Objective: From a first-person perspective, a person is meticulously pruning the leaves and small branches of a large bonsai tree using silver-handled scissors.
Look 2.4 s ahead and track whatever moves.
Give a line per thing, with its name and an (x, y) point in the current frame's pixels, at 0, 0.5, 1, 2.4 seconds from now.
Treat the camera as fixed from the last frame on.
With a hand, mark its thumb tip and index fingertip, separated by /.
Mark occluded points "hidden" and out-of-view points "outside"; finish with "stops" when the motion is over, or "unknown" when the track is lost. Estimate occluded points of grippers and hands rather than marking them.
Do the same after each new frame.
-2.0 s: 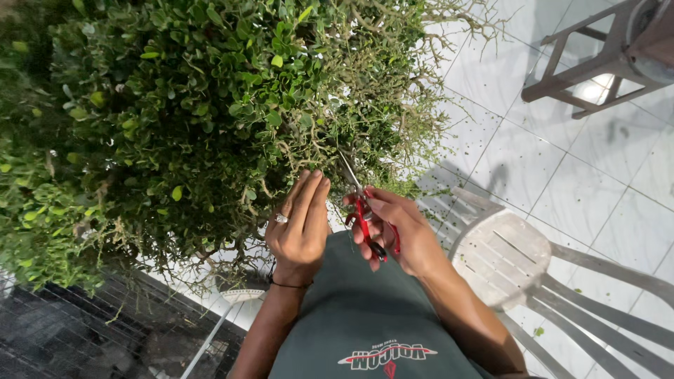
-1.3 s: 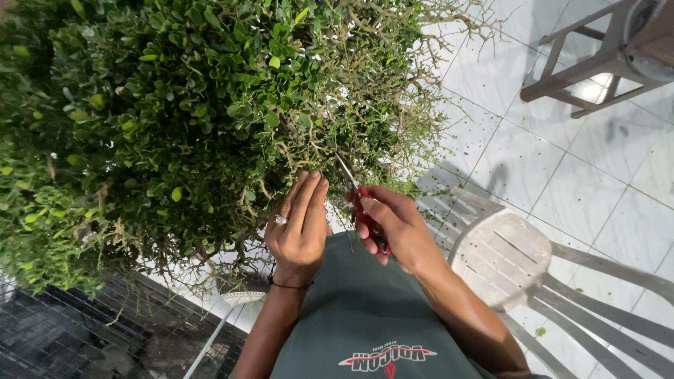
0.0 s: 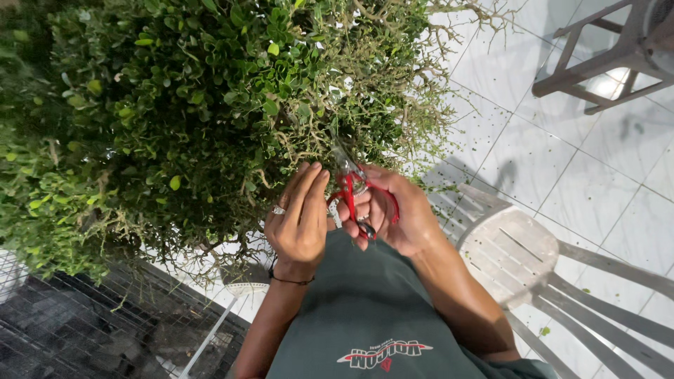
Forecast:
right hand: (371, 183)/(338, 189) (365, 181)/(342, 181) (360, 177)/(343, 178) (385, 174)/(349, 186)

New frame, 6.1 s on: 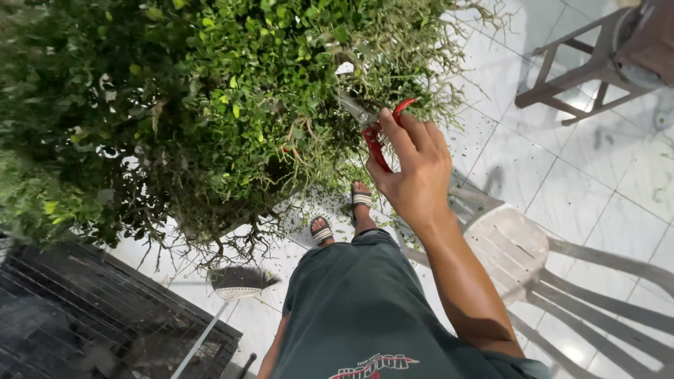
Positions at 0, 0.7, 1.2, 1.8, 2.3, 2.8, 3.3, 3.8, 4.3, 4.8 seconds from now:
red-handled pruning shears: (374, 126) (369, 122) (368, 128) (367, 128) (352, 170) (336, 162) (333, 162) (329, 152) (326, 149) (344, 158)
right hand: (379, 153)/(382, 121) (382, 141)/(378, 117) (369, 158)/(377, 130) (375, 154)/(374, 129) (359, 197)/(365, 165) (342, 190)/(348, 156) (338, 184)/(342, 157) (337, 186)/(337, 148) (340, 178)/(338, 145) (349, 191)/(355, 157)

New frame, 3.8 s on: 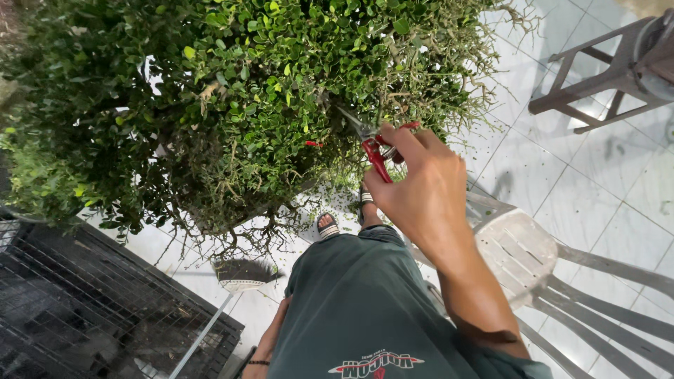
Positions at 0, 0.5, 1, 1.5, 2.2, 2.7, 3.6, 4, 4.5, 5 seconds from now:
red-handled pruning shears: (373, 140) (369, 136) (384, 147) (379, 140) (398, 145) (392, 134) (393, 133) (390, 127) (390, 126) (426, 148)
left hand: (290, 302)/(297, 304) (291, 303)/(298, 305) (298, 296)/(283, 323) (316, 224)/(320, 205) (331, 197)/(327, 170) (341, 192)/(335, 167) (338, 193)/(334, 170) (336, 195)/(332, 172) stops
right hand: (379, 175)/(381, 136) (382, 167)/(382, 133) (387, 181)/(397, 146) (382, 170)/(387, 138) (404, 176)/(405, 145) (395, 162)/(395, 131) (394, 160)/(400, 132) (392, 153)/(396, 128) (406, 143)/(399, 135) (426, 179)/(436, 151)

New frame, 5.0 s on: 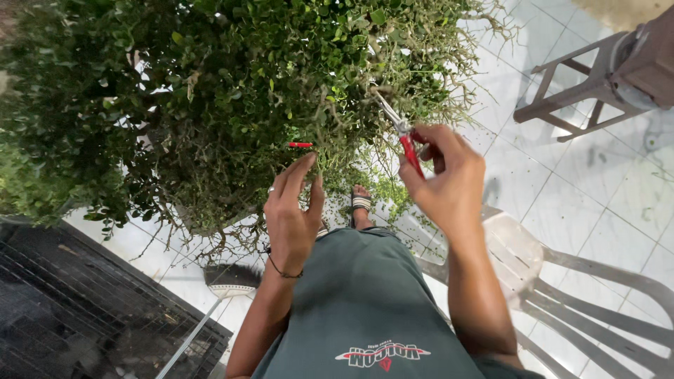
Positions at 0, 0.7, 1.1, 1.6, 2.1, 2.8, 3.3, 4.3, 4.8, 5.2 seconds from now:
red-handled pruning shears: (404, 136) (376, 150) (356, 130) (354, 125) (360, 124) (363, 130) (349, 128) (354, 115) (360, 130) (359, 124)
right hand: (405, 166)/(414, 139) (366, 174)/(384, 148) (352, 154)/(364, 128) (354, 148)/(359, 124) (378, 143)/(366, 121) (369, 155)/(372, 127) (343, 142)/(348, 140) (353, 122)/(353, 132) (370, 132)/(364, 140) (373, 118)/(369, 131)

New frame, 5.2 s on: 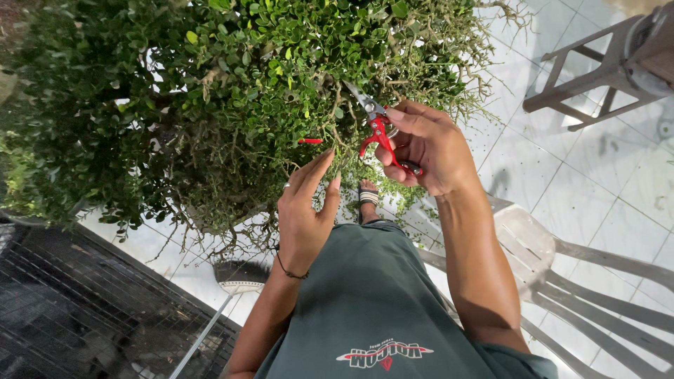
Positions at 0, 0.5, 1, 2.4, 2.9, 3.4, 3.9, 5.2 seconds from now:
red-handled pruning shears: (379, 122) (374, 124) (371, 122) (369, 123) (385, 112) (387, 110) (388, 126) (393, 122)
right hand: (395, 116)/(389, 129) (393, 117)/(383, 126) (393, 115)/(372, 130) (391, 119)/(369, 131) (388, 121)/(388, 125) (392, 120)/(391, 122) (382, 150)/(394, 124) (389, 143)/(397, 129)

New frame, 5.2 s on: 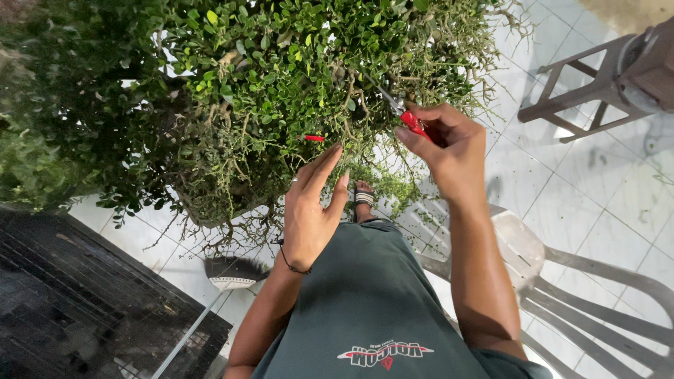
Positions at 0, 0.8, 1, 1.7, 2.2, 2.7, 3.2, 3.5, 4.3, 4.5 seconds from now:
red-handled pruning shears: (406, 117) (408, 103) (408, 102) (409, 102) (408, 103) (408, 104) (409, 116) (409, 105) (399, 109) (399, 111)
left hand: (345, 183)/(342, 150) (346, 184)/(342, 152) (346, 184)/(342, 152) (345, 182)/(342, 151) (347, 181)/(344, 152) (347, 179)/(344, 150) (345, 175)/(339, 145) (345, 164)/(337, 144) (337, 124)/(336, 101) (338, 121)/(334, 105)
right hand: (401, 137)/(410, 124) (411, 122)/(412, 114) (412, 122)/(410, 111) (416, 119)/(412, 113) (414, 117)/(411, 112) (415, 117)/(414, 113) (410, 145)/(410, 109) (410, 128)/(410, 97) (401, 129)/(402, 107) (404, 130)/(406, 109)

